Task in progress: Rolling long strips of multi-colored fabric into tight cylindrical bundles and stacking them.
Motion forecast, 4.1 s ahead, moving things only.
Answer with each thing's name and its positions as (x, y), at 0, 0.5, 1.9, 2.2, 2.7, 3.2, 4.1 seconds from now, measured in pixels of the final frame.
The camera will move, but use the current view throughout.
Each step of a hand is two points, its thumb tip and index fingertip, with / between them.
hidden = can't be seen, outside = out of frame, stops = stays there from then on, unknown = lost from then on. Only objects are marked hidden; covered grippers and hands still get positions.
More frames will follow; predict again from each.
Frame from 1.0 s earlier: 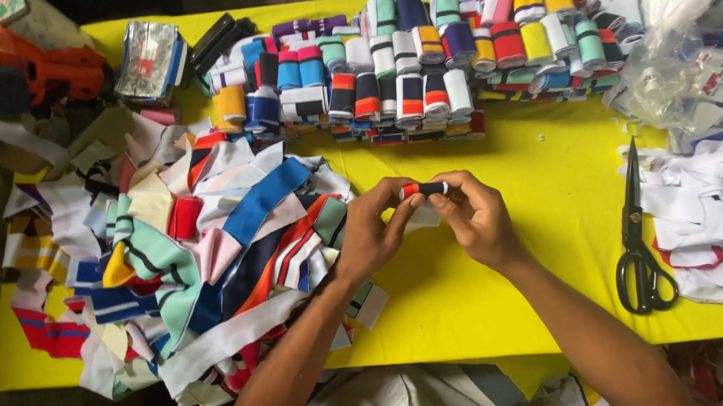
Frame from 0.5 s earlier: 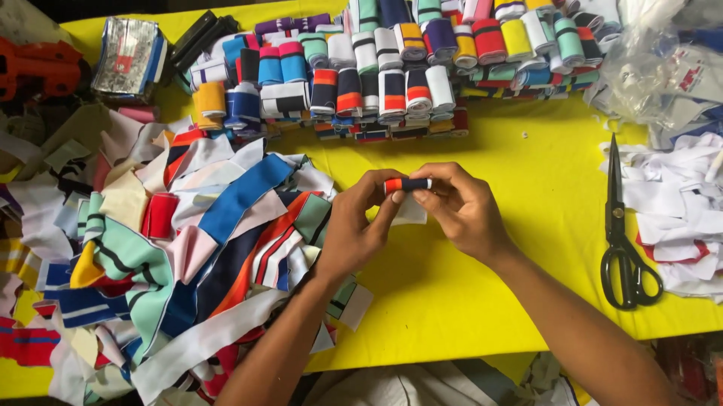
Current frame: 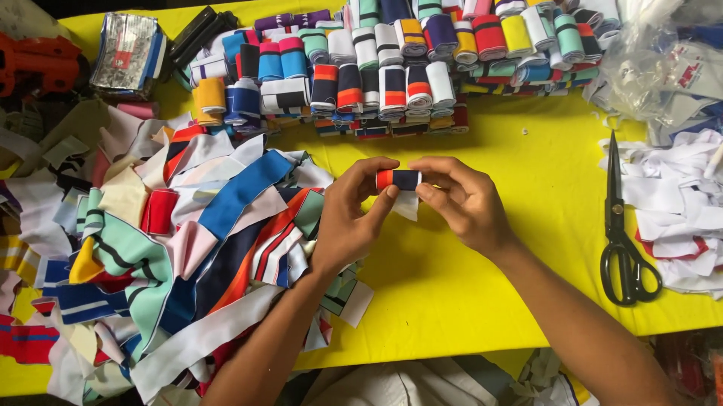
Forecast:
left hand: (396, 189)/(396, 158) (400, 193)/(399, 176) (400, 189)/(400, 162) (399, 189)/(401, 166) (400, 189)/(404, 168) (396, 185)/(395, 162) (395, 189)/(399, 168)
right hand: (423, 189)/(414, 167) (419, 192)/(412, 176) (414, 184)/(399, 169) (422, 182)/(412, 174) (419, 185)/(414, 169) (425, 187)/(410, 175) (417, 191)/(407, 177)

